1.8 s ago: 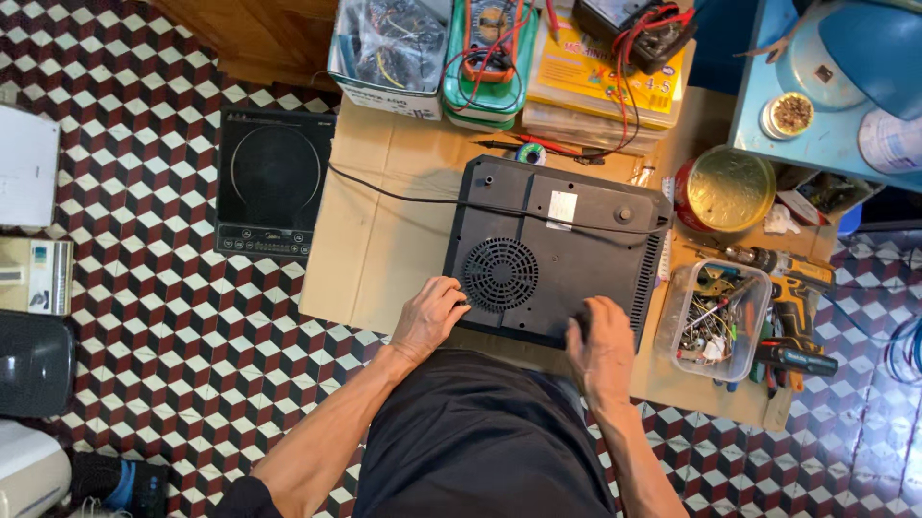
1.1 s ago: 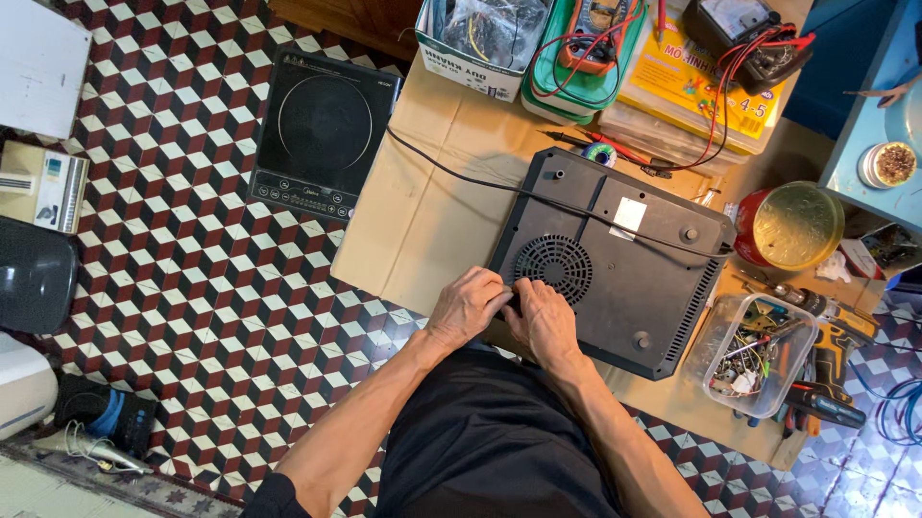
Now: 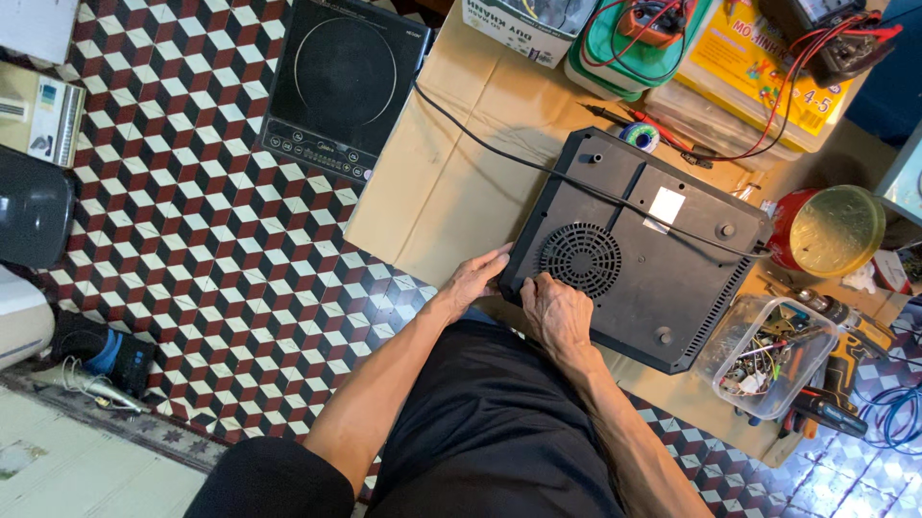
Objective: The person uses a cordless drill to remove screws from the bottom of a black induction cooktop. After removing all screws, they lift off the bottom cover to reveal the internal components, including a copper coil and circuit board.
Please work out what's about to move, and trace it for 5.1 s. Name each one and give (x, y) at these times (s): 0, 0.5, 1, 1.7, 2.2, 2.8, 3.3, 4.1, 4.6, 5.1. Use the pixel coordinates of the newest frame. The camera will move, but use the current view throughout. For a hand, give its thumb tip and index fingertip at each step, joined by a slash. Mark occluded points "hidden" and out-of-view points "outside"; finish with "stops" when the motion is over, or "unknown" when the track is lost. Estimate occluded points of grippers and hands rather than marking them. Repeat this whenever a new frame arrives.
yellow and black cordless drill: (847, 360) (847, 360) (847, 360) (847, 360) (847, 360) (847, 360) (847, 360) outside (697, 494) (619, 461)
left hand: (504, 259)/(514, 247) (501, 259)/(508, 255) (499, 281)/(495, 268) (488, 273)/(495, 271) (484, 269)/(479, 282) (473, 271)/(468, 285) (449, 265)/(439, 283) (452, 265)/(443, 280) (495, 267)/(487, 284) (508, 273)/(498, 287)
right hand: (527, 280)/(540, 292) (525, 281)/(539, 294) (522, 281)/(538, 292) (523, 282)/(539, 294) (511, 296)/(521, 305) (542, 331)/(545, 333) (843, 414)/(865, 421) (911, 502)/outside (656, 471)/(674, 455) (579, 437)/(604, 425)

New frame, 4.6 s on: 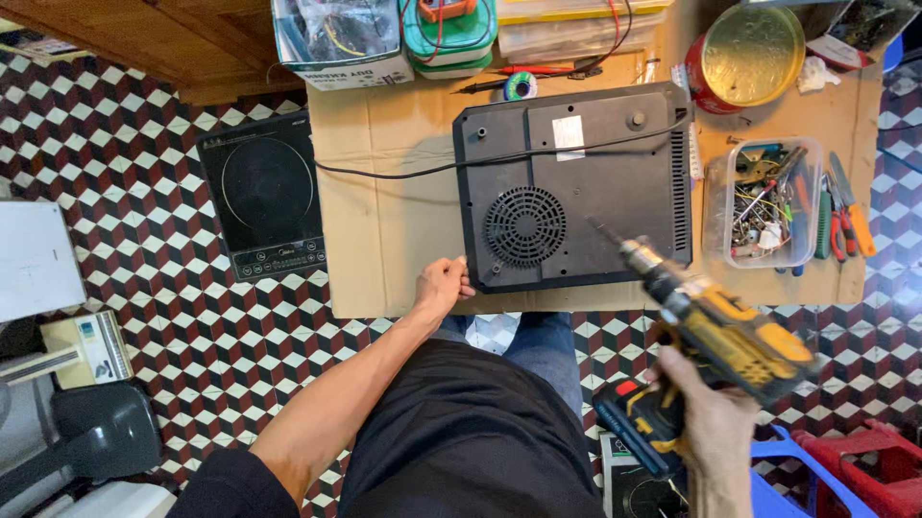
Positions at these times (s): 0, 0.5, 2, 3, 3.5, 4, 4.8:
yellow and black cordless drill: (706, 353) (610, 362) (569, 341) (542, 313) (543, 316) (551, 322) (599, 332)
left hand: (463, 258)/(467, 276) (476, 256)/(478, 272) (485, 256)/(488, 273) (488, 253)/(491, 270) (487, 252)/(492, 271) (486, 251)/(494, 271) (489, 267)/(491, 273)
right hand: (670, 353)/(682, 329) (573, 361)/(597, 339) (551, 357)/(566, 336) (527, 335)/(547, 316) (525, 339)/(535, 319) (531, 348)/(542, 329) (569, 350)/(581, 335)

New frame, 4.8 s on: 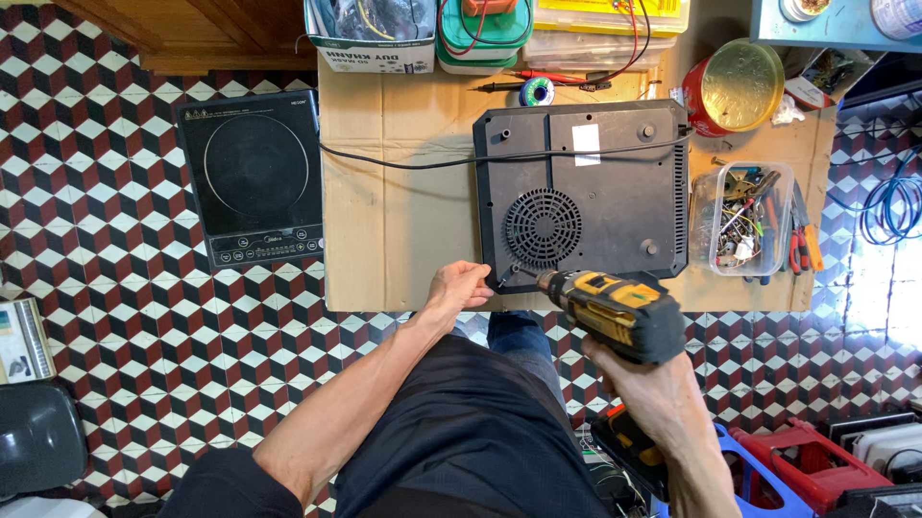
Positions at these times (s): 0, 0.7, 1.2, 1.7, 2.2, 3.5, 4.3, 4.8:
yellow and black cordless drill: (622, 328) (661, 370) (630, 380) (667, 365) (793, 336) (789, 193) (790, 175) (790, 175)
left hand: (486, 266)/(485, 273) (496, 301)/(488, 271) (493, 297)/(488, 288) (530, 273)/(524, 267) (707, 124)/(677, 153) (437, 261)/(431, 260) (452, 219)/(427, 217) (465, 212)/(436, 208)
right hand: (588, 346)/(594, 332) (617, 378)/(620, 366) (590, 393)/(590, 376) (628, 374)/(626, 362) (763, 326)/(758, 315) (773, 191)/(752, 199) (664, 187)/(659, 179) (639, 152)/(641, 139)

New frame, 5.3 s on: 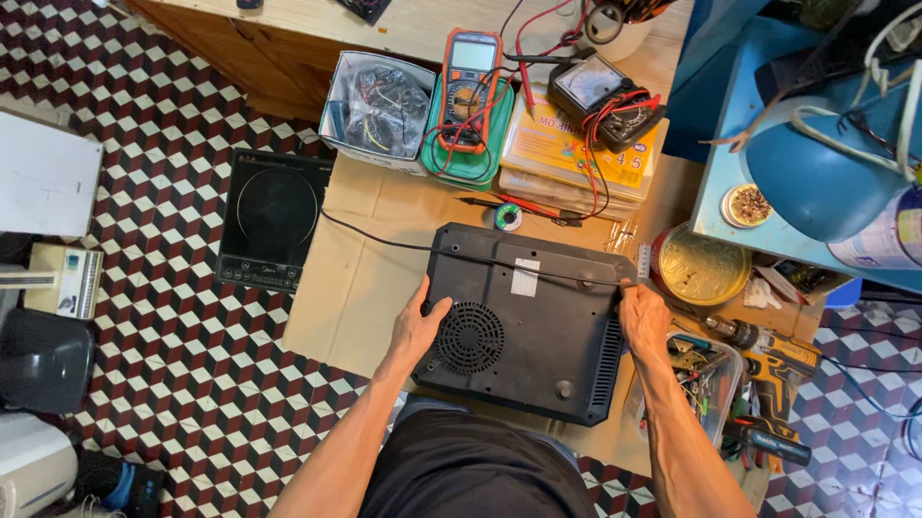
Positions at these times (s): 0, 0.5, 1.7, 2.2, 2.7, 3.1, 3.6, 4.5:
black cooktop bottom cover with fan vent and copper coil: (524, 322) (526, 321) (525, 317) (527, 312) (523, 307) (525, 318) (519, 324) (525, 344)
left hand: (448, 299)/(425, 274) (455, 294)/(424, 274) (436, 253)/(450, 234) (441, 246)/(453, 240) (452, 234)/(454, 236) (463, 250)/(462, 254) (444, 247)/(449, 254) (446, 256)/(426, 250)
right hand: (627, 278)/(624, 303) (636, 283)/(625, 310) (649, 294)/(640, 313) (659, 297)/(651, 317) (648, 291)/(647, 306) (642, 288)/(647, 297) (630, 282)/(637, 298) (624, 287)/(641, 322)

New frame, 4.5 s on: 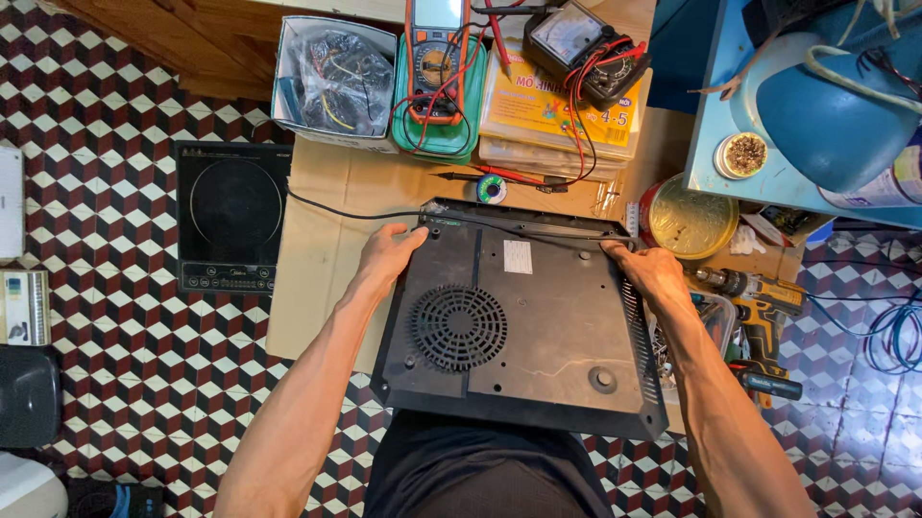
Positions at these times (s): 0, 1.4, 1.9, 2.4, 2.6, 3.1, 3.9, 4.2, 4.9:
black cooktop bottom cover with fan vent and copper coil: (519, 314) (542, 264) (544, 250) (551, 253) (559, 252) (536, 229) (467, 225) (421, 255) (390, 273)
black cooktop top shell with green circuit board: (530, 219) (530, 219) (530, 219) (530, 219) (530, 219) (514, 293) (540, 282) (547, 284) (538, 280)
left hand: (425, 233)/(403, 228) (411, 221)/(417, 224) (599, 291)/(615, 236) (590, 286)/(582, 260) (583, 281)/(586, 242) (540, 234)/(531, 194) (438, 224)/(409, 187) (367, 248)/(336, 211) (327, 239)/(316, 232)
right hand: (609, 245)/(628, 277) (612, 251)/(594, 247) (638, 286)/(622, 257) (699, 260)/(674, 280) (640, 356)/(615, 381) (532, 365)/(525, 362) (612, 331)/(603, 327) (625, 309)/(617, 310) (598, 291)/(602, 304)

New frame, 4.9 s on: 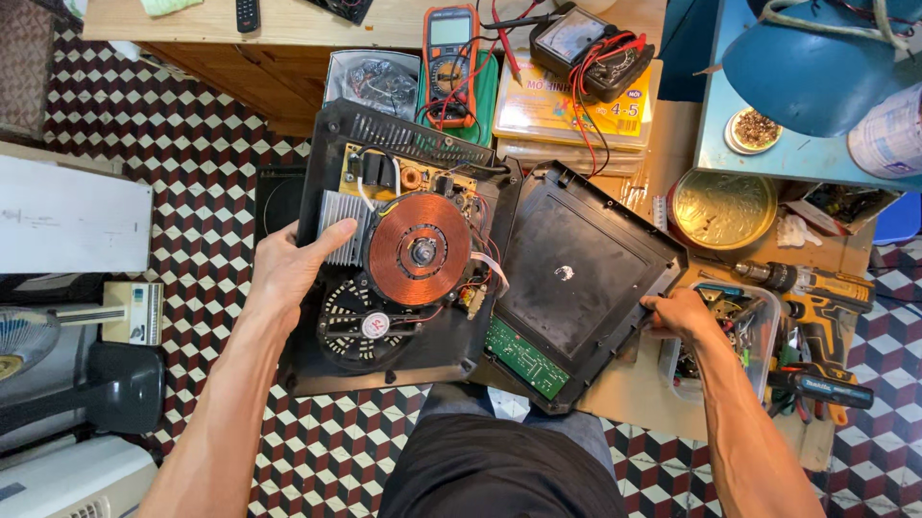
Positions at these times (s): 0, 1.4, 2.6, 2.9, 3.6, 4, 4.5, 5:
black cooktop bottom cover with fan vent and copper coil: (396, 252) (378, 247) (364, 274) (376, 268) (376, 259) stops
black cooktop top shell with green circuit board: (573, 285) (573, 294) (573, 294) (573, 294) (604, 296) (582, 278) (563, 263) (555, 256)
left hand: (349, 228)/(345, 226) (340, 214)/(332, 215) (339, 248)/(318, 247) (349, 246)/(356, 255) (416, 313)/(417, 313) (463, 322)/(462, 318) (462, 333)/(455, 331) (460, 340)/(449, 340)
right hand: (640, 296)/(646, 310) (434, 280)/(439, 271) (439, 301)/(440, 301) (451, 300)/(449, 291) (649, 385)/(661, 381) (636, 356)/(640, 341) (629, 321)/(629, 294) (628, 306)/(630, 282)

